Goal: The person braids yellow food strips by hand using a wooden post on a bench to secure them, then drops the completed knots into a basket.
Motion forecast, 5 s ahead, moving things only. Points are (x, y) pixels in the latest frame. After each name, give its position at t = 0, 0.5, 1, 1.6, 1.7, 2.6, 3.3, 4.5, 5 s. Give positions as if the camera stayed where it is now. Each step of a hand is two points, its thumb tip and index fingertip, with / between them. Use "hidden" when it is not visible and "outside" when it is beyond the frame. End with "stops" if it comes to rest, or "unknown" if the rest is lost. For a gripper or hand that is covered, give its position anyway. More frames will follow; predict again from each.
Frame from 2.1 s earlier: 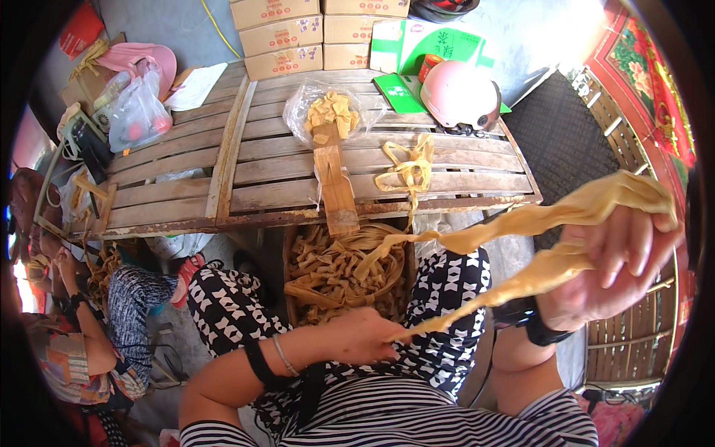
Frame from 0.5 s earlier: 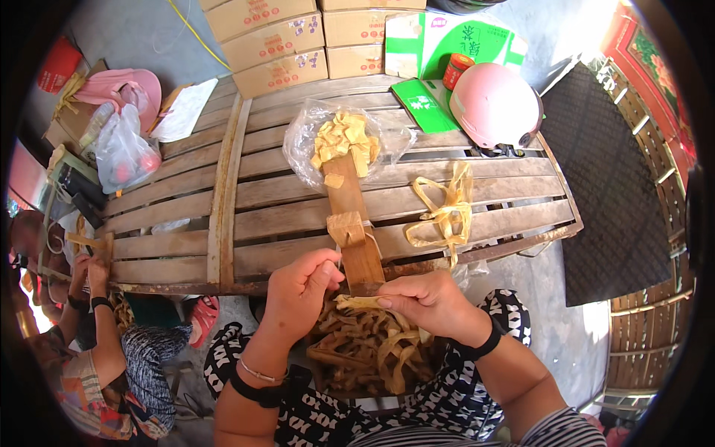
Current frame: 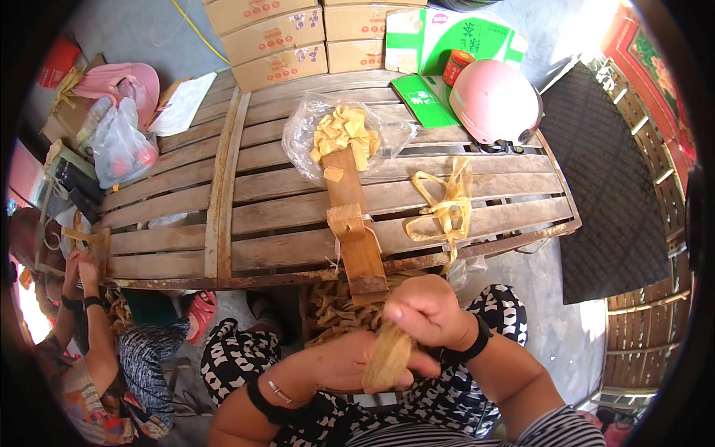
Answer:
long yellow tofu skin strip: (389, 353) (375, 330) (364, 307) (354, 310) (351, 308) (373, 257) (385, 351) (367, 327) (354, 298)
left hand: (410, 378)/(425, 363) (385, 336)/(391, 317) (361, 315)/(369, 302) (333, 297)/(342, 299) (325, 289)/(335, 291) (346, 260)/(344, 260) (403, 379)/(419, 361) (359, 321)/(361, 319) (340, 292)/(341, 286)
right hand: (387, 325)/(387, 326) (366, 329)/(361, 333) (374, 325)/(379, 324) (394, 311)/(394, 346) (394, 307)/(397, 341) (383, 260)/(392, 252) (393, 305)/(393, 310) (378, 313)/(379, 341) (380, 300)/(382, 330)

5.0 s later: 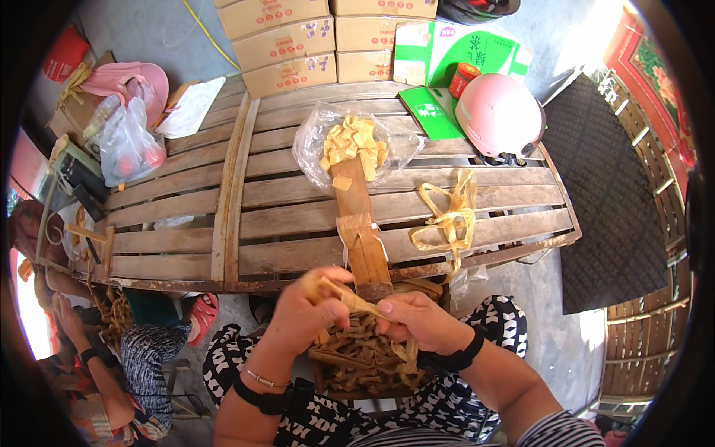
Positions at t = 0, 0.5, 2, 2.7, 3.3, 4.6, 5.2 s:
long yellow tofu skin strip: (360, 304) (367, 271) (376, 334) (365, 315) (354, 304) (353, 337) (367, 317)
left hand: (346, 297)/(347, 291) (353, 267)/(350, 269) (396, 347)/(406, 328) (364, 319)/(371, 306) (360, 307)/(362, 293) (379, 367)/(397, 337) (375, 321)/(376, 301)
right hand: (385, 306)/(386, 336) (389, 268)/(394, 266) (378, 313)/(377, 327) (371, 330)/(376, 315) (386, 304)/(378, 335) (383, 304)/(377, 313) (387, 311)/(380, 311)

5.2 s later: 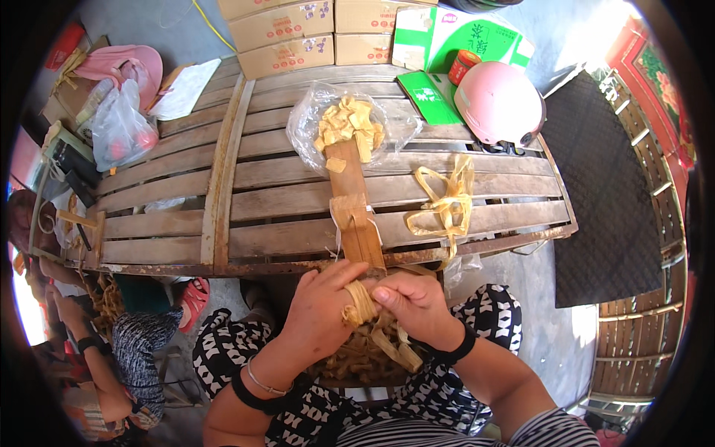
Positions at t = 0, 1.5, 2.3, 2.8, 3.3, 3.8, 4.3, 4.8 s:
long yellow tofu skin strip: (361, 303) (379, 245) (376, 319) (362, 300) (353, 299) (363, 283) (381, 242) (375, 284)
left hand: (368, 307)/(370, 286) (339, 254)/(337, 262) (373, 317)/(395, 304) (364, 301)/(365, 286) (334, 280)/(336, 278) (349, 279)/(346, 273) (358, 284)/(354, 277) (380, 310)/(384, 310)
right hand: (381, 297)/(374, 297) (383, 259)/(396, 254) (371, 313)/(366, 326) (380, 299)/(374, 294) (388, 289)/(378, 331) (382, 283)/(386, 291) (390, 250)/(401, 248) (360, 325)/(368, 324)

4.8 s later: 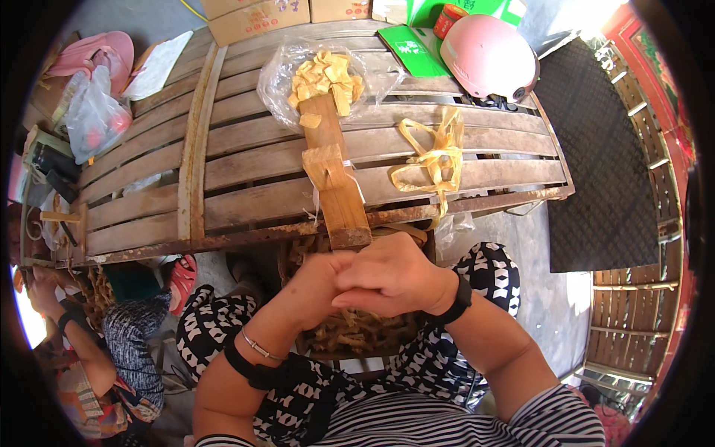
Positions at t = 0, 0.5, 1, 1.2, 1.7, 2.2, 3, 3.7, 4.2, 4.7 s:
long yellow tofu skin strip: (362, 249) (356, 301) (348, 260) (358, 277) (351, 264) (362, 210) (364, 297) (355, 276) (334, 262) (345, 223)
left hand: (369, 275)/(373, 276) (374, 300)/(370, 277) (352, 271)/(355, 259) (343, 267)/(346, 259) (344, 260)/(340, 254) (319, 217)/(318, 221) (377, 311)/(389, 283) (346, 275)/(351, 268) (354, 264)/(351, 257) (334, 222)/(333, 218)
right hand: (347, 294)/(356, 292) (345, 305)/(341, 314) (354, 280)/(358, 271) (367, 265)/(366, 296) (363, 262)/(367, 277) (367, 215)/(382, 211) (358, 290)/(355, 306) (358, 278)/(361, 272) (356, 262)/(353, 288) (364, 222)/(374, 221)

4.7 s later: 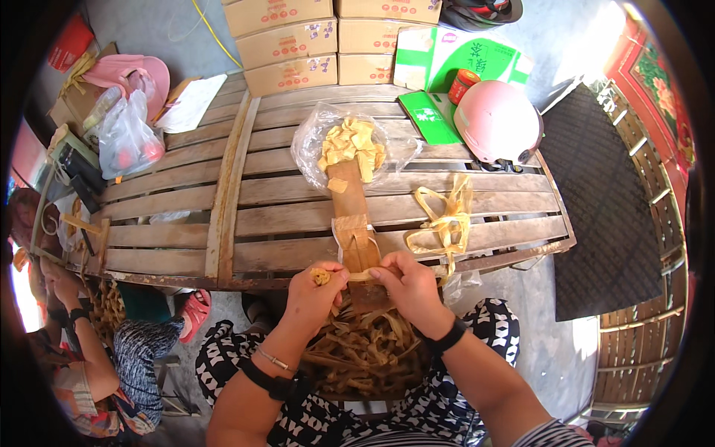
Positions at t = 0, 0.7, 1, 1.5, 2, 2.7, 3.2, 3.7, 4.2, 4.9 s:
long yellow tofu skin strip: (360, 276) (514, 319) (375, 304) (393, 362) (374, 335) (364, 328) (360, 321) (369, 269) (364, 356) (361, 308)
left hand: (349, 275)/(348, 271) (335, 250)/(344, 277) (374, 307)/(384, 304) (399, 359)/(397, 365) (374, 334)/(389, 319) (358, 320)/(362, 316) (361, 318)/(359, 311) (346, 268)/(341, 268) (377, 319)/(381, 328) (374, 312)/(364, 301)
right hand: (378, 276)/(387, 276) (630, 334)/(616, 333) (381, 310)/(387, 303) (384, 339)/(390, 339) (368, 337)/(371, 342) (383, 322)/(374, 349) (374, 317)/(370, 341) (379, 270)/(394, 267) (367, 345)/(380, 333) (382, 305)/(372, 306)

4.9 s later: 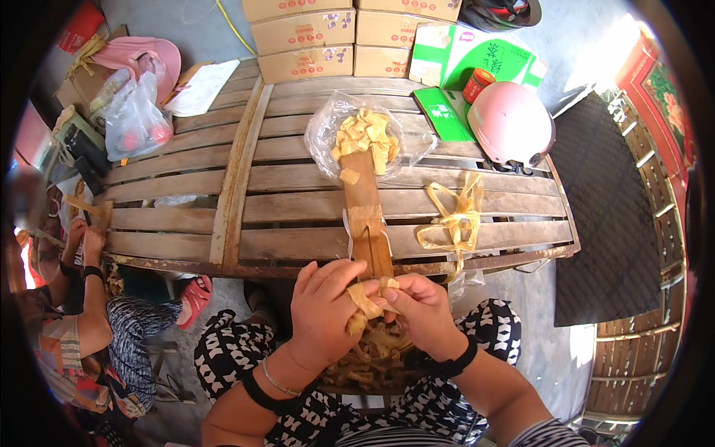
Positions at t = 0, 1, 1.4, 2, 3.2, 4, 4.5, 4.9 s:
long yellow tofu skin strip: (366, 301) (368, 305) (377, 259) (396, 367) (367, 319) (418, 320) (413, 284) (404, 364)
left hand: (379, 305)/(370, 294) (363, 301)/(360, 292) (354, 261)/(349, 264) (404, 370)/(412, 362) (359, 304)/(364, 299) (405, 322)/(406, 302) (385, 307)/(383, 302) (405, 361)/(406, 364)
right hand: (388, 298)/(378, 299) (380, 308)/(383, 323) (388, 265)/(401, 262) (380, 333)/(384, 329) (395, 311)/(392, 343) (450, 255)/(434, 282) (445, 257)/(468, 232) (386, 333)/(406, 334)

